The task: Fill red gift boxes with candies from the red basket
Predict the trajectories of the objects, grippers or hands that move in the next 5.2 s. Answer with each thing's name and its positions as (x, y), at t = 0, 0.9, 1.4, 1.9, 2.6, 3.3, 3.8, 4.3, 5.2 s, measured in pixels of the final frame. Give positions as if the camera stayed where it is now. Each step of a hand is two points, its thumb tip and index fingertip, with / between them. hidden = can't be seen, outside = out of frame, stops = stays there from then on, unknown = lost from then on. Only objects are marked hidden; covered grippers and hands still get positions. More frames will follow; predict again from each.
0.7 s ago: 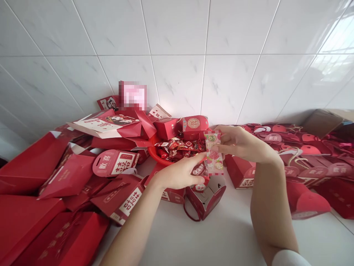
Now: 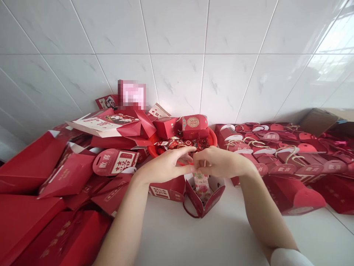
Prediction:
red gift box with cord handle and gold emblem: (205, 194) (203, 193) (201, 193) (200, 191) (203, 192) (202, 190) (204, 195) (211, 204) (214, 203)
small red candy: hidden hidden hidden hidden (198, 138) (195, 162) hidden hidden hidden
left hand: (197, 168)/(199, 150) (191, 182)/(195, 172) (188, 186)/(194, 175) (187, 186)/(188, 181) (191, 184)/(193, 174) (185, 192)/(195, 167) (189, 197)/(199, 176) (199, 190)/(211, 178) (211, 204)/(211, 194)
right hand: (201, 169)/(199, 173) (204, 168)/(202, 175) (204, 152)/(200, 148) (193, 151)/(195, 147) (198, 144)/(195, 136) (202, 162)/(197, 163) (225, 198)/(218, 188) (225, 225)/(230, 224) (225, 186)/(219, 182)

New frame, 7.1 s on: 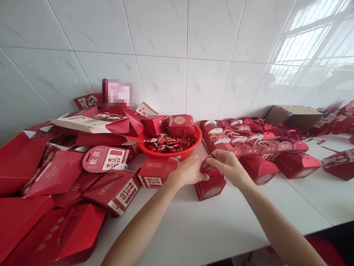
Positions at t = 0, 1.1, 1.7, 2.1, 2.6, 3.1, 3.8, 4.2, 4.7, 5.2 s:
red gift box with cord handle and gold emblem: (210, 181) (317, 181) (280, 168) (277, 168) stops
red gift box with white double-happiness label: (158, 172) (158, 172) (158, 172) (158, 172) (158, 172) (167, 177) (183, 188) (187, 189) (181, 188) (175, 191)
left hand: (206, 178)/(201, 174) (205, 157)/(204, 148) (207, 162)/(207, 153) (209, 167)/(210, 157) (167, 139)/(167, 136) (178, 151)/(179, 150) (171, 174)/(182, 168) (179, 194)/(184, 164) (171, 183)/(178, 160) (167, 141)/(170, 143)
right hand: (204, 159)/(210, 163) (319, 150)/(334, 150) (277, 143)/(282, 148) (277, 148)/(279, 149) (184, 174)/(190, 180) (180, 171)/(188, 176) (183, 204)/(180, 199) (192, 179)/(191, 165) (189, 170)/(186, 165) (175, 144)/(170, 140)

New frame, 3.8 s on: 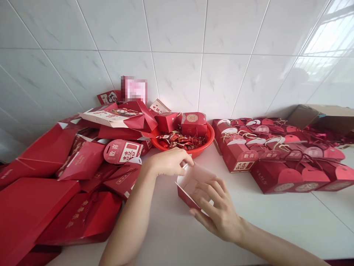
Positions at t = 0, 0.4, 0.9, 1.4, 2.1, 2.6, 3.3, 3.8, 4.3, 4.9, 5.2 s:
red gift box with white double-happiness label: (195, 187) (198, 188) (191, 186) (185, 187) stops
left hand: (183, 171)/(193, 166) (191, 193)/(195, 162) (182, 180)/(189, 158) (180, 138)/(183, 140) (177, 142)/(179, 140) (184, 152)/(187, 142) (184, 148)/(186, 144) (178, 136)/(180, 134) (169, 141)/(171, 137) (181, 128)/(182, 129) (180, 128)/(181, 131)
right hand: (194, 203)/(192, 198) (204, 179)/(203, 164) (201, 169)/(198, 163) (187, 141)/(182, 137) (194, 136)/(190, 136) (187, 146)/(186, 144) (188, 140)/(190, 139) (189, 138)/(193, 137) (190, 135)/(194, 135) (191, 127)/(195, 129) (191, 126)/(195, 129)

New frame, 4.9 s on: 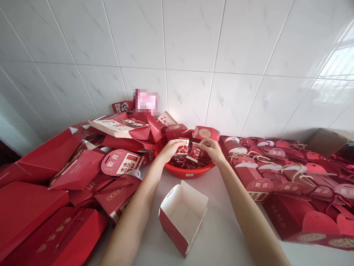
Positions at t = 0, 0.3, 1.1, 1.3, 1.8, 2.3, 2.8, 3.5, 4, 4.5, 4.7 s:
red and white patterned candy packet: (183, 147) (180, 148) (180, 158) (179, 153) (177, 154) (178, 153) (177, 152) (176, 150) (177, 152) hidden hidden
dark red candy packet with white print: (194, 153) (193, 152) (185, 158) (185, 158) (185, 158) (185, 158) (185, 158) (185, 158) (185, 158) hidden hidden
red and gold candy packet: hidden hidden (197, 144) (200, 145) (184, 152) (188, 147) (185, 146) (184, 145) (185, 148) (186, 151) (181, 148)
slim orange-red candy packet: hidden hidden hidden hidden hidden hidden hidden hidden (197, 135) (191, 139) (185, 140)
left hand: (186, 143)/(187, 144) (185, 143)/(185, 146) (191, 152)/(190, 146) (188, 140)/(188, 144) (189, 140)/(190, 141) (185, 142)/(186, 135) (184, 140)/(183, 137) (182, 140)/(181, 136) (184, 140)/(183, 135) (192, 137)/(192, 140) (188, 133)/(187, 138)
right hand: (196, 144)/(201, 146) (196, 143)/(201, 146) (196, 142)/(200, 145) (202, 134)/(204, 139) (184, 144)/(186, 149) (192, 142)/(194, 145) (194, 170)/(189, 155) (188, 157)/(188, 150) (195, 138)/(197, 136) (193, 141)/(196, 140) (203, 161)/(205, 163)

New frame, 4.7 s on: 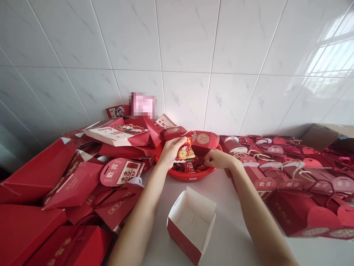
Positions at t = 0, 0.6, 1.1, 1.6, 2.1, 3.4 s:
red gift box with white double-happiness label: (191, 225) (191, 225) (191, 225) (195, 230) (193, 225) (204, 231)
red and gold candy packet: (184, 153) (181, 162) (182, 210) hidden hidden hidden
slim orange-red candy packet: (188, 144) (192, 156) (204, 234) hidden hidden hidden
red candy packet with round white label: hidden (209, 149) (224, 186) (220, 208) (198, 232) hidden
left hand: (190, 137)/(188, 141) (195, 147)/(195, 146) (201, 204)/(209, 201) (203, 206)/(219, 211) (186, 214)/(195, 204) (214, 221)/(198, 222)
right hand: (206, 163)/(208, 165) (213, 149)/(213, 146) (231, 182)/(229, 180) (229, 203)/(221, 208) (209, 199)/(199, 205) (211, 228)/(213, 218)

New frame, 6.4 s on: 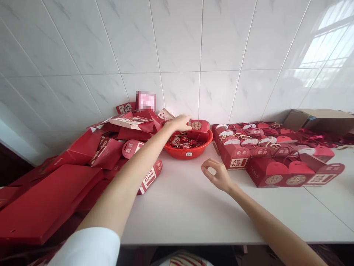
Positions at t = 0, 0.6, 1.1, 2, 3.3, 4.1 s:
red gift box with cord handle and gold emblem: (199, 127) (197, 127) (204, 148) (201, 177) (200, 179) (202, 169)
left hand: (191, 129)/(192, 122) (204, 126)/(202, 119) (191, 133)/(198, 134) (198, 171)/(193, 156) (191, 181)/(200, 173) (194, 174)/(196, 168)
right hand: (203, 167)/(203, 171) (206, 167)/(203, 169) (229, 149)/(226, 144) (200, 170)/(201, 163) (217, 192)/(202, 159) (215, 182)/(208, 154)

